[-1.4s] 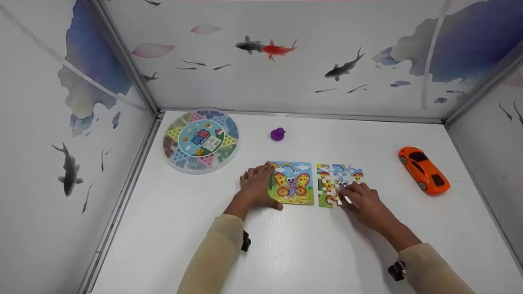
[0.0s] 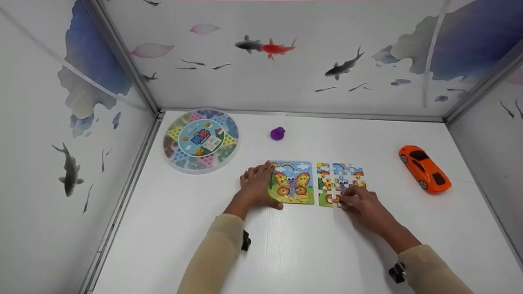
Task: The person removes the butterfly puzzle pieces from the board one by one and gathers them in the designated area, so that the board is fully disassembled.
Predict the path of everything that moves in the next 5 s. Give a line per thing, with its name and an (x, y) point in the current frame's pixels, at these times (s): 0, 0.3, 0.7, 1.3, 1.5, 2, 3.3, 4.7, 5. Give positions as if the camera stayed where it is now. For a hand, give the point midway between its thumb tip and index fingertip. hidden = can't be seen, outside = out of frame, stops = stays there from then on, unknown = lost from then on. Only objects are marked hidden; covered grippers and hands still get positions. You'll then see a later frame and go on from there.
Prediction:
butterfly puzzle corner piece: (306, 196) (306, 196) (306, 196) (306, 196) (306, 196) (303, 195) (302, 192) (325, 190) (340, 193)
right hand: (342, 205) (343, 206) (341, 205) (323, 193) (310, 191) (300, 192) (300, 195) (323, 198) (338, 199)

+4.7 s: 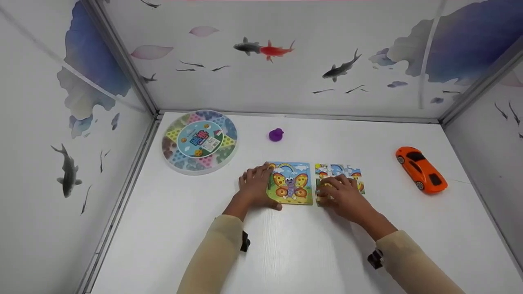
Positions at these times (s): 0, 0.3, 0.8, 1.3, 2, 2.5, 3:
butterfly puzzle corner piece: (324, 191) (338, 193) (358, 198) stops
right hand: (321, 199) (336, 200) (355, 204) stops

